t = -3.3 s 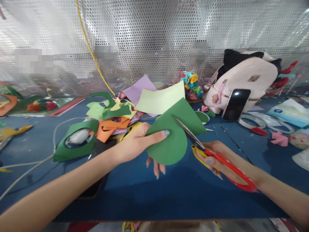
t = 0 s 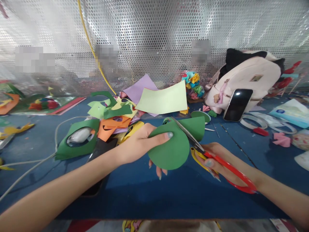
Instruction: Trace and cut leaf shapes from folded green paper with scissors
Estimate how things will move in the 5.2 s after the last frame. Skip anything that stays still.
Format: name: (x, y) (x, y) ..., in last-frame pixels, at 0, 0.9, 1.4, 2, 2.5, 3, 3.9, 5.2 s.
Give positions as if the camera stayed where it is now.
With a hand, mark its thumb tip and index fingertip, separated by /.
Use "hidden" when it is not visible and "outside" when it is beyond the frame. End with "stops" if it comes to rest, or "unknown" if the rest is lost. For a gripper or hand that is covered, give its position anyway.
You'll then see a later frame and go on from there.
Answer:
red and yellow handled scissors: (205, 152) (203, 153) (202, 146) (204, 149) (204, 149) (202, 148) (211, 139) (231, 106)
dark green paper circle: (168, 146) (158, 148) (162, 131) (166, 142) (166, 143) (164, 147) (179, 156) (205, 112)
folded dark green paper: (192, 127) (184, 136) (188, 126) (196, 138) (196, 138) (186, 142) (171, 142) (183, 159)
left hand: (176, 134)/(170, 165) (169, 139)/(160, 161) (168, 125)/(165, 144) (175, 138)/(166, 159) (174, 137)/(169, 160) (173, 141)/(166, 164) (189, 151)/(187, 171) (187, 175)/(188, 180)
right hand: (204, 165)/(208, 167) (197, 164)/(214, 166) (205, 158)/(204, 159) (199, 160)/(207, 161) (200, 158)/(207, 161) (197, 156)/(207, 159) (196, 153)/(199, 149) (209, 113)/(220, 113)

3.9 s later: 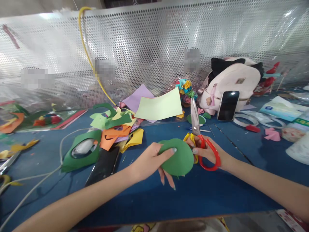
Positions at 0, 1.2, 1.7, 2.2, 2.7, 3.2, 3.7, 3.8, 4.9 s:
red and yellow handled scissors: (199, 138) (216, 109) (206, 110) (210, 111) (201, 132) stops
dark green paper circle: (176, 157) (197, 115) (198, 118) stops
folded dark green paper: (164, 143) (178, 157) (176, 149) (116, 109) (103, 111) (93, 124) stops
light green paper sheet: (160, 106) (160, 106) (160, 106) (160, 106) (160, 106) (160, 106) (182, 99) (188, 98) (176, 116)
left hand: (183, 151)/(184, 169) (183, 172)/(185, 177) (163, 141)/(168, 145) (102, 100)/(108, 99) (132, 118)/(133, 119) (143, 98)/(149, 101) unknown
right hand: (190, 152)/(194, 149) (201, 116)/(212, 115) (203, 115)/(205, 116) (207, 118)/(206, 115) (199, 127)/(197, 124) (175, 102)/(177, 101) (200, 92)/(197, 91) (207, 93)/(205, 92) (212, 115)/(204, 113)

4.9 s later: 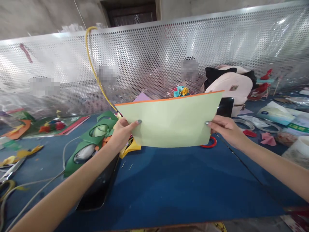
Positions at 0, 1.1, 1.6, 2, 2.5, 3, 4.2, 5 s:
light green paper sheet: (173, 122) (152, 127) (157, 154) (175, 114) (162, 169) (173, 111) (159, 166) (161, 157)
orange paper sheet: (173, 98) (168, 126) (172, 133) (174, 141) (175, 139) (175, 138) (179, 153) (182, 147)
left hand: (142, 119)/(141, 116) (164, 128)/(167, 124) (166, 132)/(168, 125) (173, 139)/(174, 131) (176, 140)/(177, 131) (173, 136)/(177, 130) (156, 132)/(166, 133) (163, 140)/(171, 140)
right hand: (205, 122)/(199, 119) (173, 153)/(169, 120) (184, 129)/(183, 107) (178, 143)/(175, 132) (178, 137)/(178, 130) (177, 135)/(177, 130) (191, 133)/(186, 131) (195, 132)/(193, 134)

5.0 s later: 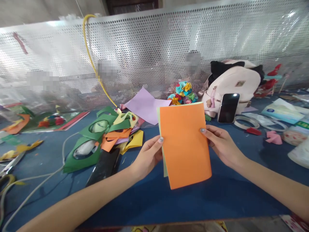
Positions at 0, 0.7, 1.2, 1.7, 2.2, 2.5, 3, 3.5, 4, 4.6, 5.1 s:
light green paper sheet: (163, 155) (203, 133) (189, 126) (260, 120) (189, 127) (167, 129) (179, 154) (177, 162) (174, 165) stops
orange paper sheet: (185, 144) hidden hidden (166, 147) (186, 167) (181, 156) (193, 187) (178, 188) (189, 195) (189, 196) (191, 197)
left hand: (166, 137)/(174, 137) (164, 135)/(166, 131) (159, 135)/(159, 128) (153, 143)/(162, 136) (185, 199)/(188, 180) (182, 171)/(185, 160) (178, 186)/(179, 177) (153, 192)/(156, 184) (145, 197)/(150, 186) (143, 197)/(149, 185) (148, 200)/(149, 177)

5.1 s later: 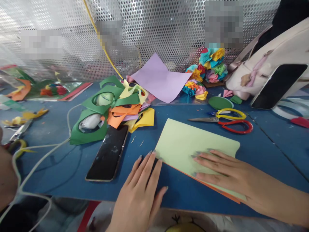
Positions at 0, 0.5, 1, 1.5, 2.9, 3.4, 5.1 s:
light green paper sheet: (196, 151) (197, 149) (197, 149) (195, 149) (198, 136) (193, 142) hidden
orange paper sheet: (217, 191) (200, 180) (205, 184) (191, 176) (209, 172) (205, 175) hidden
left hand: (161, 184)/(163, 161) (163, 184)/(170, 162) (163, 184)/(170, 162) (175, 194)/(182, 177) (186, 173)/(190, 153) (195, 155)/(196, 140) (172, 167)/(128, 137)
right hand: (224, 181)/(195, 175) (215, 186)/(194, 173) (215, 188)/(194, 176) (215, 188)/(194, 172) (246, 160)/(233, 154) (213, 169)/(220, 164) unknown

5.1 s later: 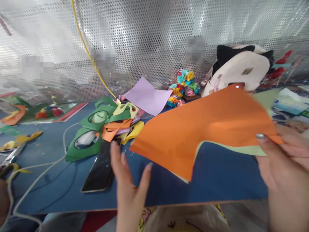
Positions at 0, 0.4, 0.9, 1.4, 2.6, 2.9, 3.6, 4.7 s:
light green paper sheet: hidden (230, 157) (228, 160) (209, 156) (197, 134) (194, 129) (184, 146) (191, 167)
orange paper sheet: hidden (200, 116) (194, 132) (190, 123) (195, 144) (175, 154) (156, 157) (179, 121)
left hand: (153, 165)/(120, 144) (147, 155)/(139, 137) (161, 155)/(153, 141) (149, 150)/(146, 145) (150, 151)/(149, 148) (161, 156)/(161, 154) (167, 159)/(169, 152) (168, 160)/(172, 157)

